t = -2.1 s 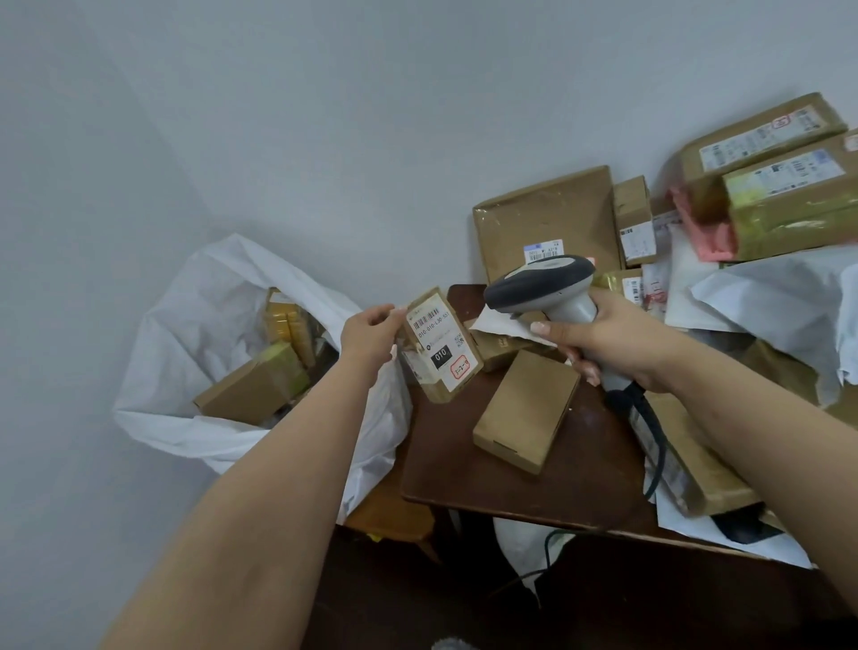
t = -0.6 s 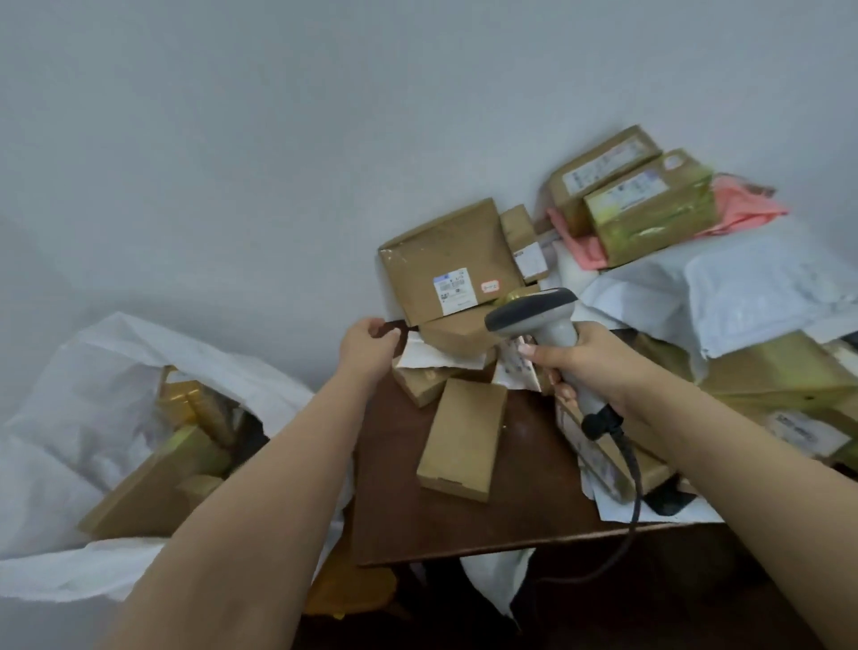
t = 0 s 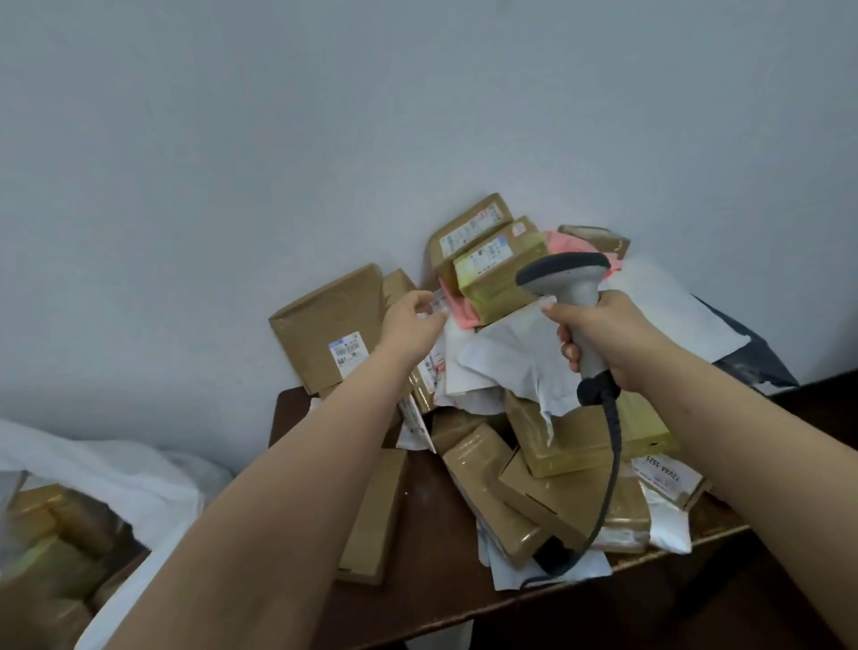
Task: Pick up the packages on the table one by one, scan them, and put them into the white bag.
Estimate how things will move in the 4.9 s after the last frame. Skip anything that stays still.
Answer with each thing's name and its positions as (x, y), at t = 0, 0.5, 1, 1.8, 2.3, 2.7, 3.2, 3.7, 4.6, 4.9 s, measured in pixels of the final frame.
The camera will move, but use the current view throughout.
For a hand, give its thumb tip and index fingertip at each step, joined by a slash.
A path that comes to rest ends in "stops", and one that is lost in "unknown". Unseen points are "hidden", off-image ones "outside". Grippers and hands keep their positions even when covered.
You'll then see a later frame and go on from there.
gray handheld barcode scanner: (574, 290) (570, 220) (571, 224) (480, 278) (372, 294) (308, 387) (290, 395) (278, 394) (150, 484) (203, 444)
brown box with yellow-green tape: (501, 271) (505, 264) (502, 263) (406, 358) (283, 364) (205, 383) (188, 377) (173, 382) (34, 566) (113, 555)
left hand: (444, 308)/(432, 295) (454, 264)/(460, 282) (467, 267)/(466, 273) (364, 398)/(377, 408) (246, 437)/(249, 423) (132, 416)/(129, 402) (112, 415)/(100, 396) (93, 423)/(84, 405) outside (58, 502)/(65, 508)
right hand: (541, 305)/(553, 319) (541, 230)/(551, 232) (546, 233)/(562, 233) (437, 302)/(457, 304) (331, 319)/(350, 321) (277, 441)/(306, 428) (265, 447)/(304, 445) (254, 447)/(294, 441) (126, 532)/(162, 533) (186, 479)/(208, 491)

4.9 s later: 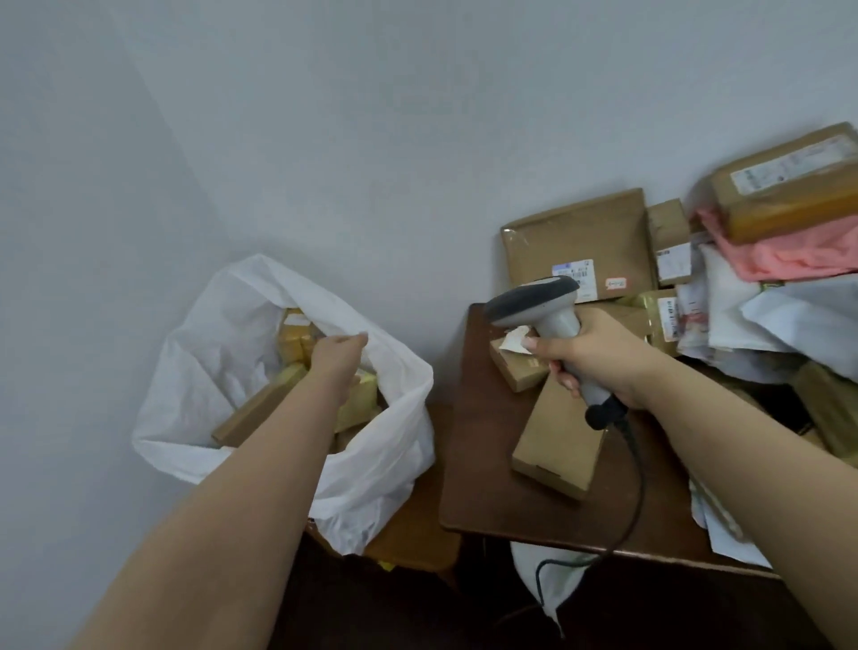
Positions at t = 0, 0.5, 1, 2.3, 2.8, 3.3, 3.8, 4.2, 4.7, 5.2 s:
gray handheld barcode scanner: (550, 315) outside outside (806, 159) (636, 212) (660, 210) (597, 222) (484, 282) (443, 311) (415, 326)
brown box with orange tape: (787, 184) (787, 184) (762, 197) (579, 247) (473, 291) (456, 295) (425, 310) (279, 357) (282, 412) (287, 429)
left hand: (365, 334)/(360, 341) (645, 259)/(640, 259) (799, 182)/(764, 184) (573, 191)/(565, 196) (445, 235)/(444, 235) (428, 242)/(428, 244) (390, 261)/(390, 264) (219, 321)/(216, 358) (261, 387)/(231, 392) (249, 392)/(242, 414)
right hand: (522, 342)/(551, 358) (833, 263)/(857, 276) outside (751, 188)/(765, 199) (593, 252)/(636, 274) (616, 254)/(671, 279) (557, 268)/(605, 288) (457, 317)/(488, 325) (419, 338)/(436, 345) (394, 349)/(410, 354)

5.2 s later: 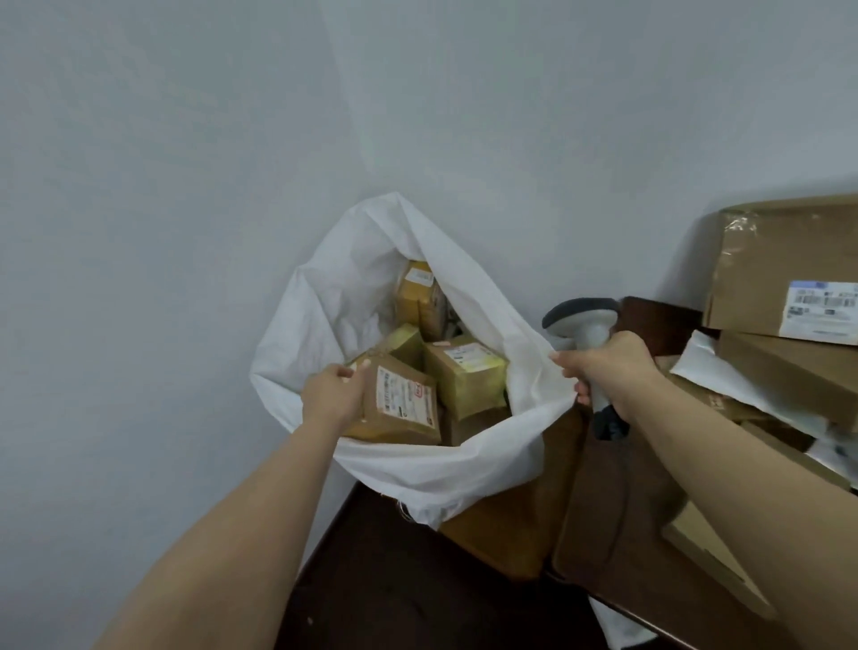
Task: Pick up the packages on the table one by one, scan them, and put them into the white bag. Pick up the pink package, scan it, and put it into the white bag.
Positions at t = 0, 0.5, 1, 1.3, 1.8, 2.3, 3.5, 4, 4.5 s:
gray handheld barcode scanner: (587, 332) (539, 320) (548, 269) (610, 198) (566, 269) (559, 218) (558, 227) (573, 236) (582, 263)
brown box with orange tape: (394, 401) (486, 348) stops
large white woven bag: (409, 359) (414, 360) (403, 339) (425, 309) (431, 339) (423, 330) (431, 349) (426, 347) (439, 358)
left hand: (367, 358)/(355, 376) (326, 333)/(291, 325) (289, 246)/(285, 265) (295, 180)/(296, 208) (314, 247)/(317, 260) (301, 208)/(310, 215) (292, 258)/(295, 256) (285, 252)/(280, 241) (344, 285)/(309, 244)
right hand: (553, 356)/(570, 365) (507, 347)/(544, 342) (531, 294)/(541, 300) (584, 231)/(593, 235) (561, 295)/(561, 300) (554, 249)/(552, 251) (543, 250)/(550, 254) (555, 258)/(561, 263) (549, 276)/(573, 292)

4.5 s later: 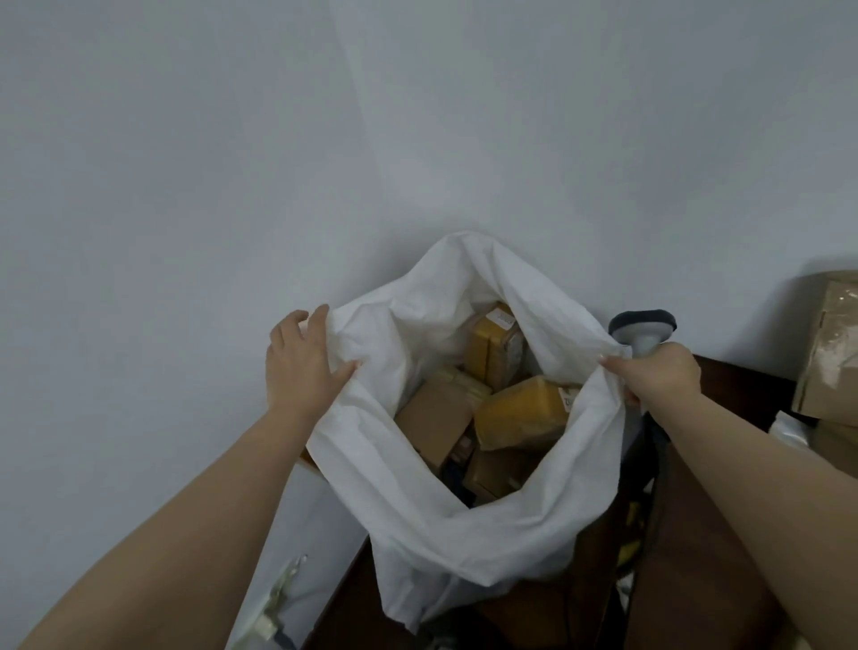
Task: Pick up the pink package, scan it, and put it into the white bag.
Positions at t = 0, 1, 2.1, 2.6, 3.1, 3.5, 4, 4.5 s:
gray handheld barcode scanner: (643, 338) (617, 410) outside hidden hidden hidden hidden hidden
large white woven bag: (466, 422) (435, 445) (703, 470) stops
left hand: (360, 361)/(321, 313) (347, 533)/(354, 523) (786, 587)/(774, 559) unknown
right hand: (602, 351)/(630, 370) (580, 432)/(629, 428) outside unknown

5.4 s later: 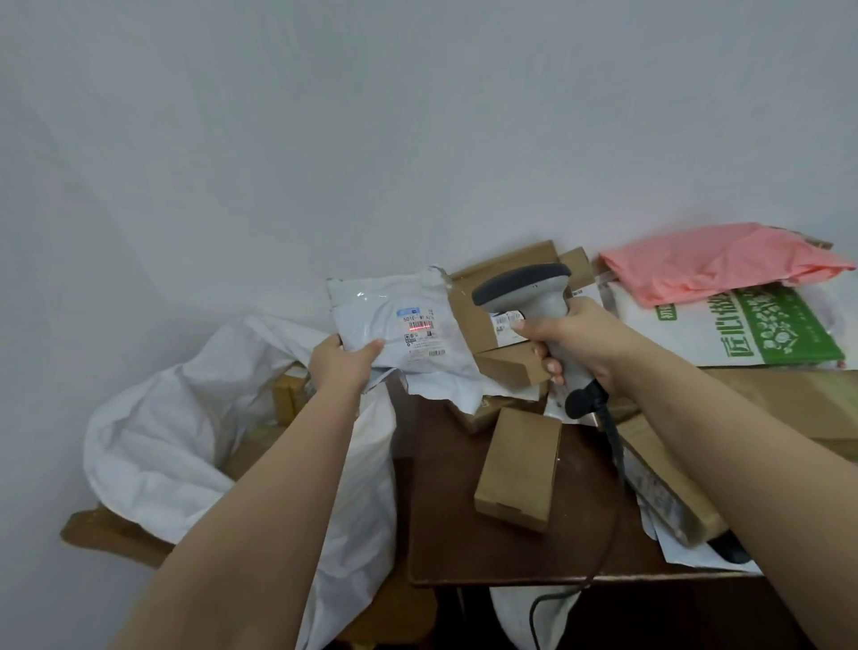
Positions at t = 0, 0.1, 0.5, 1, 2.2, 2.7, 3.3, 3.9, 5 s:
gray handheld barcode scanner: (539, 302) (528, 301) (502, 296) (447, 300) (767, 254) (740, 259) (713, 246) (584, 255) (530, 273)
light gray plastic mailer: (402, 335) (393, 335) (367, 335) (267, 336) (281, 413) stops
small narrow brown box with 010 label: (578, 272) (578, 272) (578, 272) (578, 272) (581, 281) (572, 287) (567, 256) (461, 311) (423, 355)
left hand: (382, 336)/(362, 337) (373, 335)/(351, 336) (339, 337)/(317, 339) (246, 353)/(214, 354) (605, 277)/(569, 262) (590, 270)/(592, 256) (565, 271)/(553, 239) (440, 286)/(441, 293) (417, 333)/(409, 325)
right hand: (510, 325)/(534, 338) (501, 326)/(526, 339) (475, 322)/(495, 333) (421, 320)/(438, 327) (730, 266)/(735, 273) (711, 266)/(718, 276) (680, 258)/(684, 266) (555, 273)/(572, 283) (502, 294)/(512, 301)

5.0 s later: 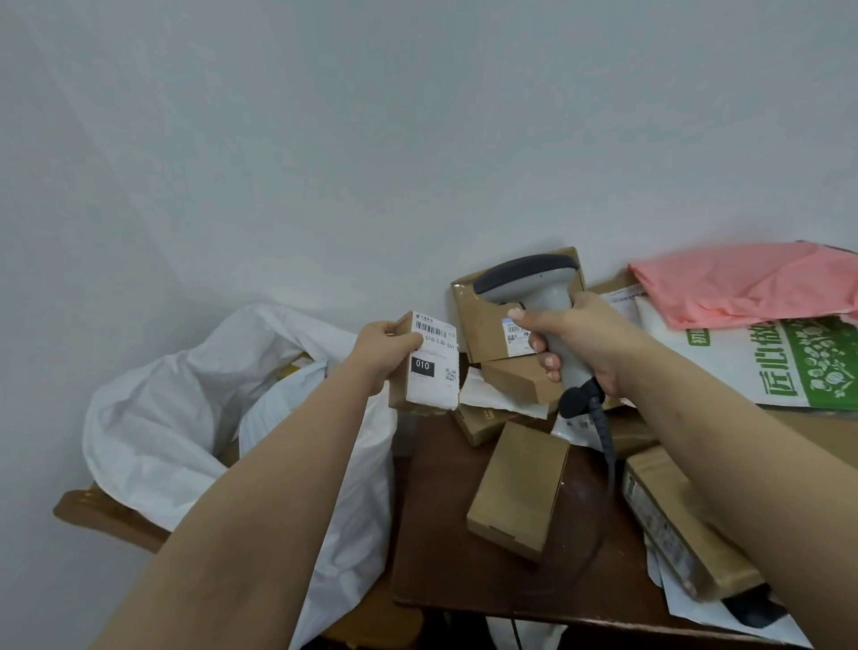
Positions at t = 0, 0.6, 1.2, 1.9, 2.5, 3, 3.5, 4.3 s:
gray handheld barcode scanner: (542, 292) (575, 286) (491, 296) (509, 335) (618, 420) (591, 427) (569, 427) (525, 408)
small narrow brown box with 010 label: (426, 362) (433, 343) (354, 353) (227, 452) stops
flat rectangular brown cardboard box: (519, 489) (519, 489) (519, 489) (519, 489) (520, 483) (474, 488) (454, 465) (408, 420)
left hand: (418, 342)/(411, 332) (427, 332)/(416, 310) (341, 345)/(319, 325) (333, 378)/(295, 374) (555, 546)/(499, 480) (451, 516)/(459, 530) (443, 503)/(425, 506) (400, 462)/(377, 460)
right hand: (507, 314)/(519, 321) (538, 307)/(561, 322) (461, 318)/(478, 328) (482, 350)/(492, 359) (592, 435)/(606, 446) (568, 447)/(579, 454) (542, 449)/(558, 455) (499, 435)/(518, 439)

